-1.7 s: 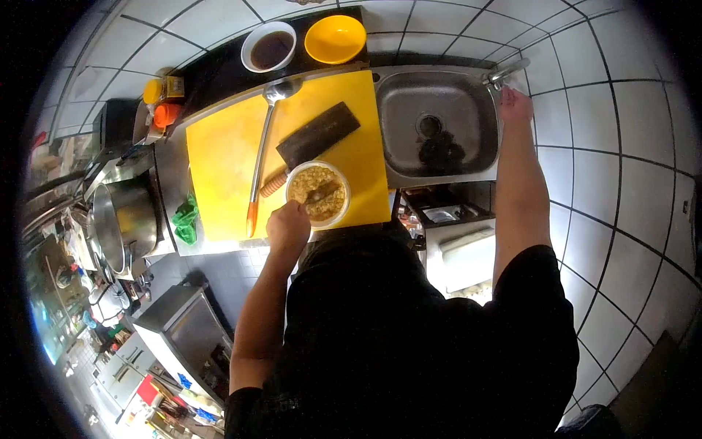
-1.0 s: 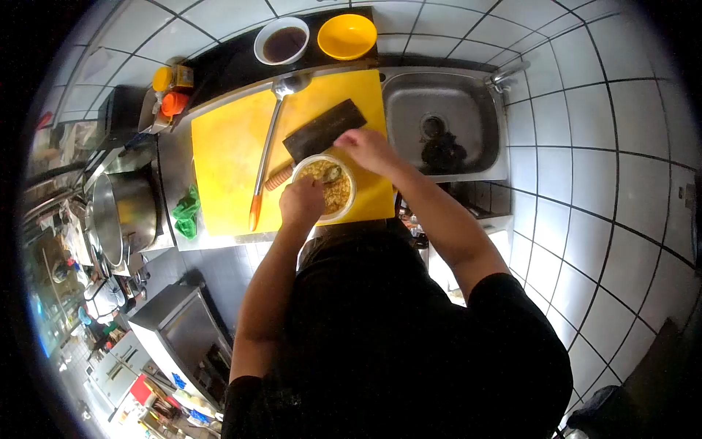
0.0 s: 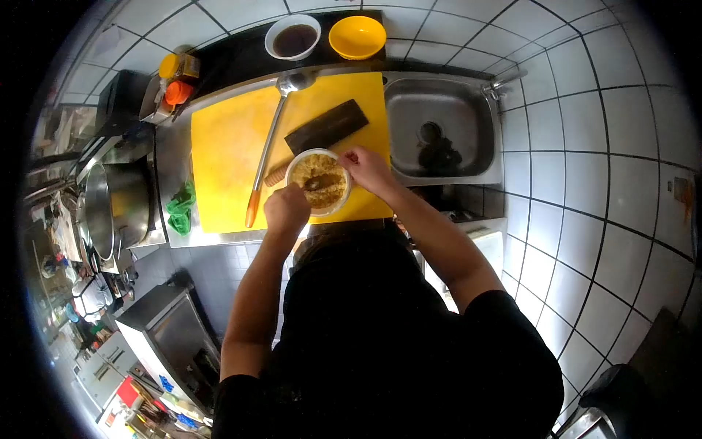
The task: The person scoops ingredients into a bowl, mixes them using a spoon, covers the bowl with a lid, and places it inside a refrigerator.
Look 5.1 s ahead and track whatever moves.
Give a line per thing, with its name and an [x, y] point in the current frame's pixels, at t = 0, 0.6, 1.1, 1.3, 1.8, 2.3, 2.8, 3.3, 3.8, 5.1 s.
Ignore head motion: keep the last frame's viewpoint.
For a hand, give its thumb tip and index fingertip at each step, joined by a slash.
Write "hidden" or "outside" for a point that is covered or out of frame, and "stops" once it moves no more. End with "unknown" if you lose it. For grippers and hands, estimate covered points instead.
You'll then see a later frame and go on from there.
small metal spoon: [311, 185] [313, 185] [328, 182] [314, 187] [305, 189] [311, 190] [312, 187] [327, 179] [329, 186] [324, 187]
right hand: [342, 161]/[348, 158] [344, 185]/[346, 186] [344, 170]/[348, 168] [347, 181]/[351, 180] [337, 165]/[343, 163] [342, 160]/[349, 163] [347, 180]/[348, 186] [340, 164]/[347, 163] [348, 168]/[352, 169] [339, 151]/[346, 157]

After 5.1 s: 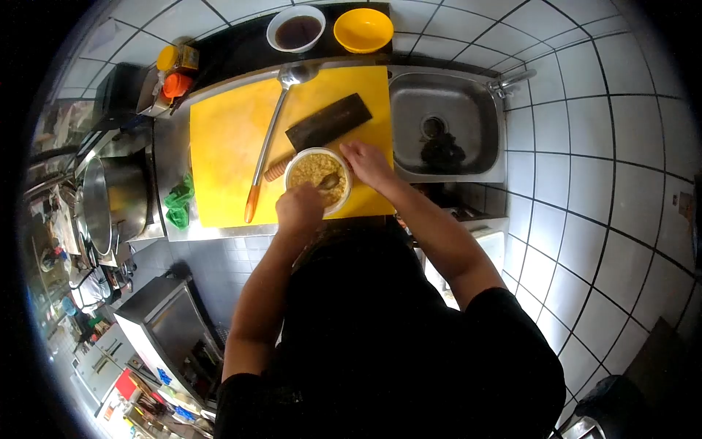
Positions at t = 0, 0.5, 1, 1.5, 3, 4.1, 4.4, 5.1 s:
small metal spoon: [326, 183] [319, 185] [309, 163] [337, 178] [299, 185] [312, 184] [298, 178] [320, 191]
left hand: [311, 192]/[308, 198] [310, 199]/[307, 204] [306, 178]/[304, 181] [327, 204]/[327, 199] [299, 195]/[299, 189] [295, 209]/[302, 194] [295, 197]/[292, 198] [310, 200]/[309, 201]
right hand: [342, 146]/[349, 153] [338, 148]/[344, 157] [350, 155]/[345, 164] [365, 157]/[358, 168] [344, 214]/[337, 190] [351, 172]/[358, 155] [342, 166]/[346, 168] [346, 174]/[347, 172]

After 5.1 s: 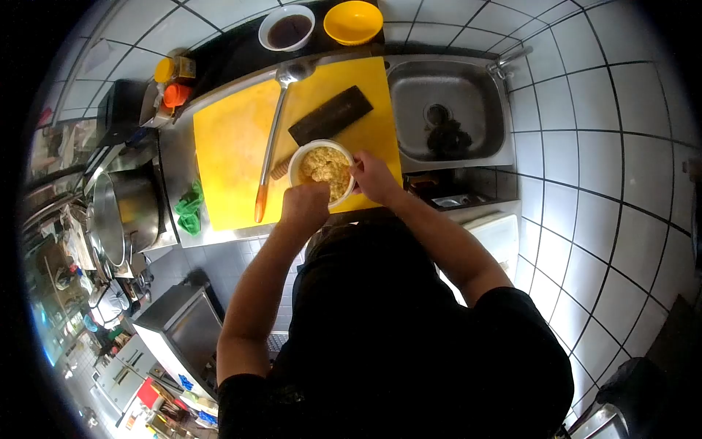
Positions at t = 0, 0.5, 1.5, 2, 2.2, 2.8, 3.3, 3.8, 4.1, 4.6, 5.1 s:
small metal spoon: [326, 184] [320, 179] [310, 168] [317, 182] [323, 161] [317, 189] [324, 190] [317, 180] [303, 172] [312, 162] [327, 161]
left hand: [316, 194]/[315, 196] [317, 180]/[317, 181] [306, 185]/[304, 186] [318, 196]/[316, 197] [313, 176]/[313, 177] [310, 198]/[308, 199] [318, 203]/[314, 204] [304, 189]/[306, 193] [298, 182]/[298, 185] [308, 179]/[308, 180] [321, 180]/[320, 181]

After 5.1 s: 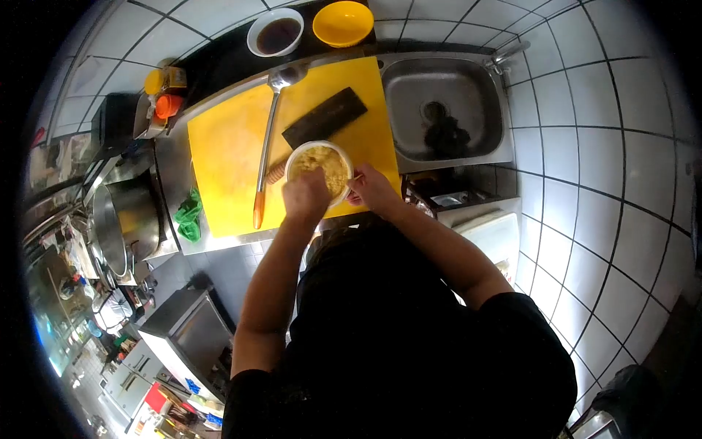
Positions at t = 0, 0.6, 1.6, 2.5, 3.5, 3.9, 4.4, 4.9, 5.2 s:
small metal spoon: [322, 167] [319, 191] [314, 165] [332, 170] [326, 190] [332, 185] [313, 188] [305, 182] [335, 181]
left hand: [317, 186]/[316, 187] [310, 201]/[309, 204] [315, 182]/[316, 186] [326, 188]/[325, 189] [314, 200]/[314, 202] [318, 198]/[317, 200] [303, 198]/[305, 201] [299, 190]/[304, 191] [325, 198]/[325, 198]
right hand: [349, 181]/[351, 176] [356, 167]/[357, 167] [355, 161]/[354, 162] [354, 166]/[352, 166] [355, 175]/[357, 175] [352, 164]/[353, 161] stops

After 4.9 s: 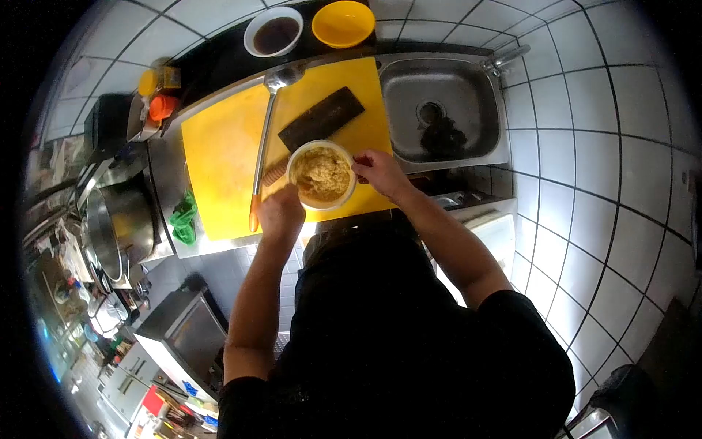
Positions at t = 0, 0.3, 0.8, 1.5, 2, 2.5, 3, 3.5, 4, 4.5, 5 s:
small metal spoon: [304, 185] [334, 184] [314, 194] [327, 170] [325, 187] [311, 188] [306, 171] [325, 183] [305, 161] [330, 163] [309, 191]
left hand: [298, 194]/[302, 195] [323, 202]/[324, 201] [303, 205]/[305, 208] [318, 190]/[319, 192] [312, 203]/[314, 207] [303, 198]/[305, 200] [307, 190]/[309, 191] [307, 194]/[309, 198] [307, 177]/[308, 179] [312, 189]/[315, 179] [306, 194]/[302, 198]
right hand: [353, 166]/[353, 162] [354, 168]/[355, 167] [356, 167]/[358, 169] [353, 173]/[355, 173] stops

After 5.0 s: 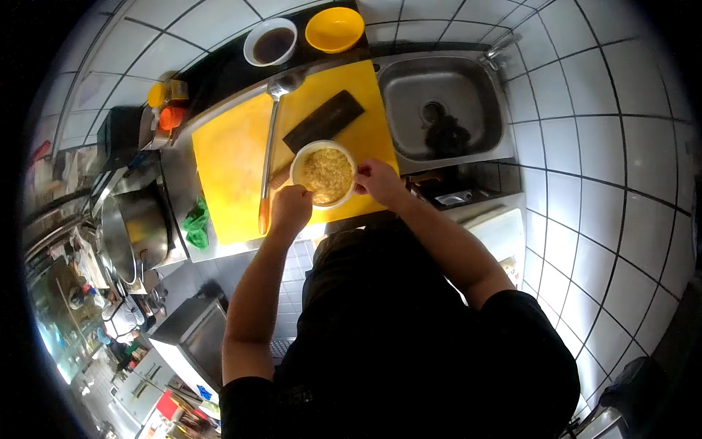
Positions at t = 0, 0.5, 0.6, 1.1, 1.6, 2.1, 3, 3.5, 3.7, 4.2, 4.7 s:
small metal spoon: [313, 191] [312, 186] [304, 185] [303, 175] [308, 175] [314, 182] [299, 183] [304, 186] [297, 189] [305, 186] [302, 186]
left hand: [310, 194]/[307, 199] [304, 188]/[309, 190] [294, 191]/[300, 193] [301, 189]/[302, 185] [305, 190]/[306, 189] [308, 190]/[307, 193] [304, 188]/[304, 190] [293, 196]/[293, 197] [282, 203]/[287, 204] stops
right hand: [354, 175]/[356, 174] [353, 174]/[358, 174] [353, 174]/[358, 175] [353, 174]/[356, 174] [354, 175]/[358, 174] [353, 173]/[357, 173] [353, 174]/[358, 175] [356, 174]/[361, 171] [360, 171]/[363, 156] [342, 188]/[329, 162] [340, 191]/[327, 172]

